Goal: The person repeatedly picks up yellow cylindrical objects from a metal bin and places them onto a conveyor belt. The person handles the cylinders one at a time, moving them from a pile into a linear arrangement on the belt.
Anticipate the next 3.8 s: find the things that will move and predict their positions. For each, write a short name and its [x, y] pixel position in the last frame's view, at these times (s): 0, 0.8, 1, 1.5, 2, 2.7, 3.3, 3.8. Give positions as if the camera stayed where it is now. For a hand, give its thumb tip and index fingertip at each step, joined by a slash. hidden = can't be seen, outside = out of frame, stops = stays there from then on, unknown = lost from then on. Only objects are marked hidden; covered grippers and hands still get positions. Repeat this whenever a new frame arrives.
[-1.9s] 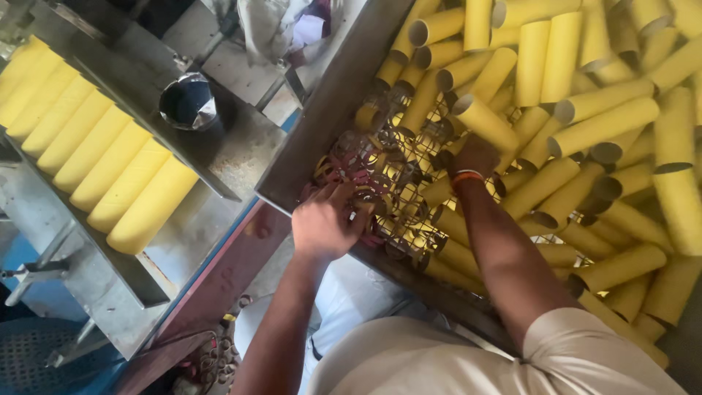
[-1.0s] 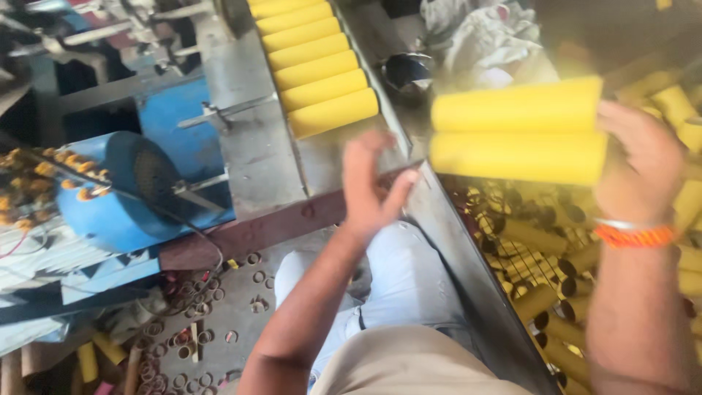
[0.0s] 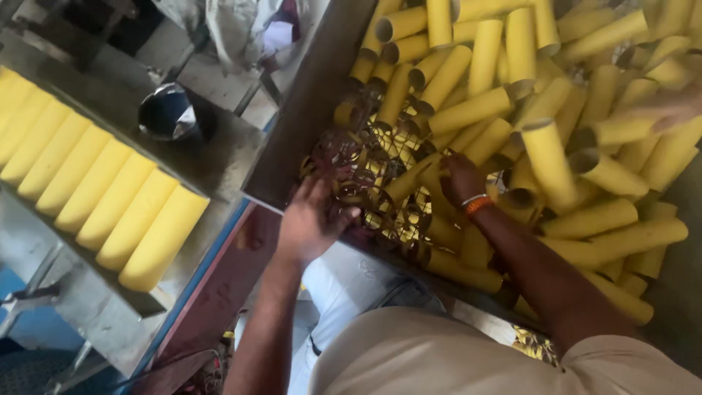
pair of yellow tubes: hidden [466, 159] [448, 172] [222, 170] [144, 232] [101, 235] stops
left hand: [355, 214]/[338, 171] [355, 207]/[340, 186] [345, 270]/[343, 235] outside outside [343, 256]/[325, 226] [353, 212]/[339, 203] [352, 221]/[341, 203]
right hand: [444, 181]/[444, 167] [481, 134]/[484, 128] [469, 135]/[463, 123] [291, 99]/[275, 71] [154, 166]/[129, 154] [401, 189]/[402, 174] [383, 161]/[385, 137] [373, 159]/[351, 150]

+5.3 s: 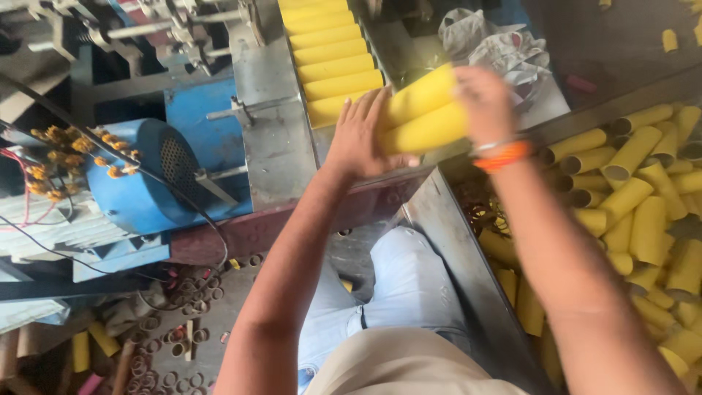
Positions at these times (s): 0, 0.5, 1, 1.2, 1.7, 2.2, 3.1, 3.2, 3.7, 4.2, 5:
pair of yellow tubes: [422, 112] [361, 143] [357, 108] [357, 108] [357, 108] [357, 108] [357, 108] [357, 108] [357, 108] [357, 108] hidden
pair of yellow tubes: hidden hidden hidden hidden hidden [509, 137] [354, 76] stops
yellow tube: hidden hidden hidden hidden hidden hidden [514, 248] [507, 243] [559, 162] [442, 42] [410, 125]
left hand: [414, 162]/[383, 86] [396, 170]/[387, 120] [500, 224]/[501, 204] [496, 226]/[495, 203] [498, 237]/[493, 224] [427, 177]/[410, 143] [436, 183]/[434, 142] [479, 221]/[472, 189] [490, 237]/[486, 225] [444, 233]/[442, 215] [400, 137]/[421, 102]
right hand: [453, 90]/[450, 72] [525, 175]/[524, 172] [505, 261]/[502, 256] [489, 268]/[485, 264] [495, 256]/[492, 251] [579, 125]/[581, 99] [525, 233]/[527, 220] [494, 249]/[509, 223] [560, 183]/[568, 145] [431, 46]/outside [485, 139]/[512, 110]

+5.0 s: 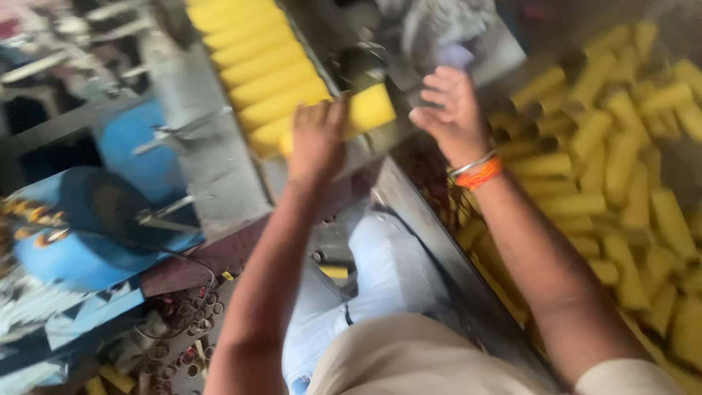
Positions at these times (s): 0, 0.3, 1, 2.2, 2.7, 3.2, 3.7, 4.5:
yellow tube: [338, 120] [287, 147] [263, 99] stops
pair of yellow tubes: hidden hidden hidden [295, 137] [274, 121] stops
pair of yellow tubes: hidden hidden hidden hidden hidden hidden [501, 169] [327, 145]
left hand: [331, 133]/[342, 92] [298, 165]/[292, 122] [343, 184]/[333, 161] [304, 178]/[276, 124] [456, 199]/[447, 173] [450, 199]/[439, 178] [447, 206]/[445, 180] [285, 195]/[244, 162]
right hand: [419, 116]/[440, 78] [494, 187]/[497, 181] [472, 198]/[464, 184] [411, 128]/[411, 120] [489, 203]/[491, 193] [471, 187]/[473, 185] [537, 155]/[534, 153] [378, 121]/[361, 112]

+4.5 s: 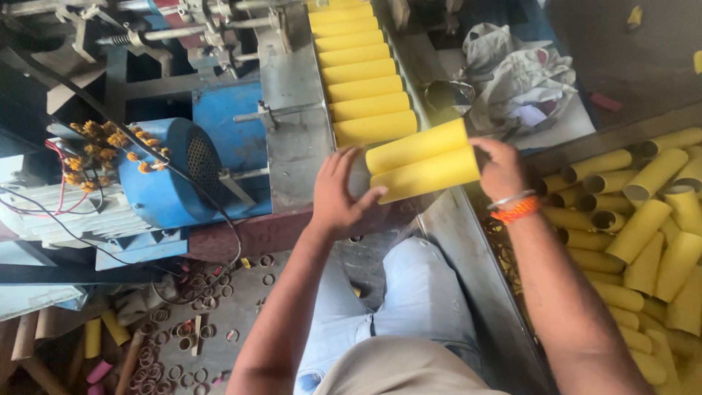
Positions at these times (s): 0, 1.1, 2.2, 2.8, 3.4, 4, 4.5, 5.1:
pair of yellow tubes: [423, 161] [356, 87] stops
pair of yellow tubes: hidden hidden [567, 215] [451, 192] [389, 169] [372, 134] stops
left hand: [384, 190]/[361, 151] [528, 264]/[527, 238] [511, 229]/[506, 167] [443, 200]/[432, 150] [385, 206]/[383, 147] [509, 260]/[511, 228] [510, 258]/[503, 236] [444, 239]/[443, 243]
right hand: [477, 154]/[464, 142] [543, 289]/[547, 273] [651, 214]/[637, 196] [500, 179]/[493, 165] [497, 176]/[492, 164] [525, 289]/[530, 283] [564, 268]/[565, 264] [579, 239]/[575, 229]

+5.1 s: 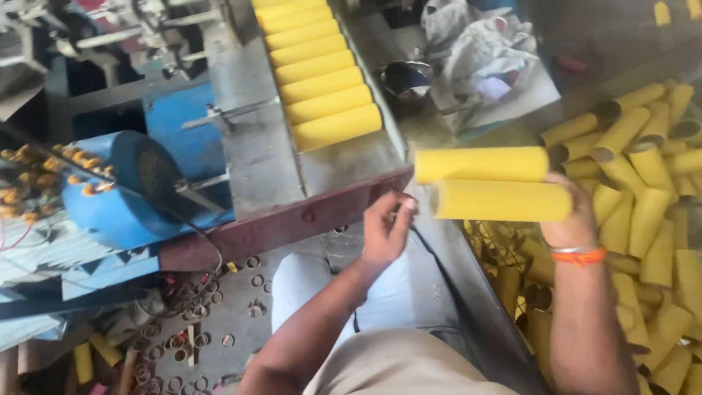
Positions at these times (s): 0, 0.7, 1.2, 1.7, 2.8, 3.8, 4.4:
pair of yellow tubes: [491, 183] [370, 134] [335, 153] [308, 62] stops
pair of yellow tubes: hidden hidden hidden hidden [506, 156] [355, 140] [327, 111]
left hand: [413, 204]/[414, 208] [367, 168]/[327, 101] [360, 176]/[353, 122] [471, 231]/[471, 210] [417, 211]/[413, 193] [357, 179]/[337, 115] [482, 229]/[495, 191]
right hand: [543, 187]/[538, 178] [406, 130]/[393, 115] [517, 198]/[509, 189] [502, 265]/[503, 247] [576, 150]/[572, 140] [401, 128]/[386, 116] [527, 272]/[524, 261]

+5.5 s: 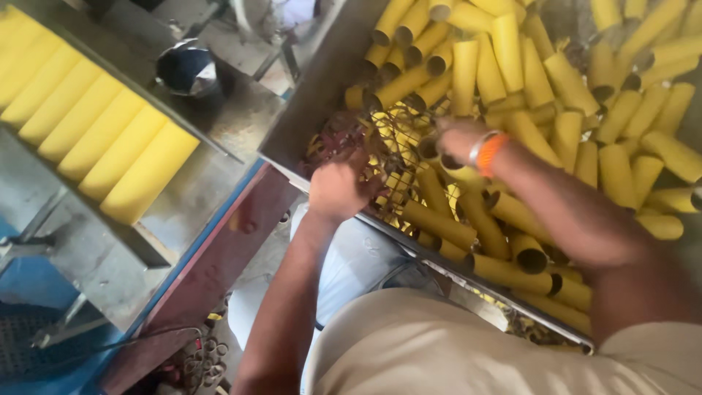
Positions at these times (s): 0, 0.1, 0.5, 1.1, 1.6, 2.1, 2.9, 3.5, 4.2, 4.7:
pair of yellow tubes: [452, 160] [424, 149] [317, 124] [182, 183] [146, 174] stops
pair of yellow tubes: hidden hidden hidden hidden hidden hidden [382, 138] [217, 202] [178, 200] [177, 188]
left hand: [381, 180]/[372, 144] [379, 179]/[364, 142] [285, 227]/[240, 200] [227, 206]/[141, 154] [296, 184]/[256, 138] [369, 190]/[356, 160] [321, 221]/[309, 199] [223, 253]/[186, 242] [229, 223]/[170, 174] [388, 179]/[375, 148]
right hand: [446, 152]/[437, 142] [445, 136]/[428, 136] [377, 93]/[368, 84] [233, 141]/[203, 144] [441, 146]/[433, 142] [427, 200]/[413, 185] [429, 102]/[425, 89] [275, 125]/[263, 104] [317, 125]/[314, 116] [434, 191]/[434, 179]

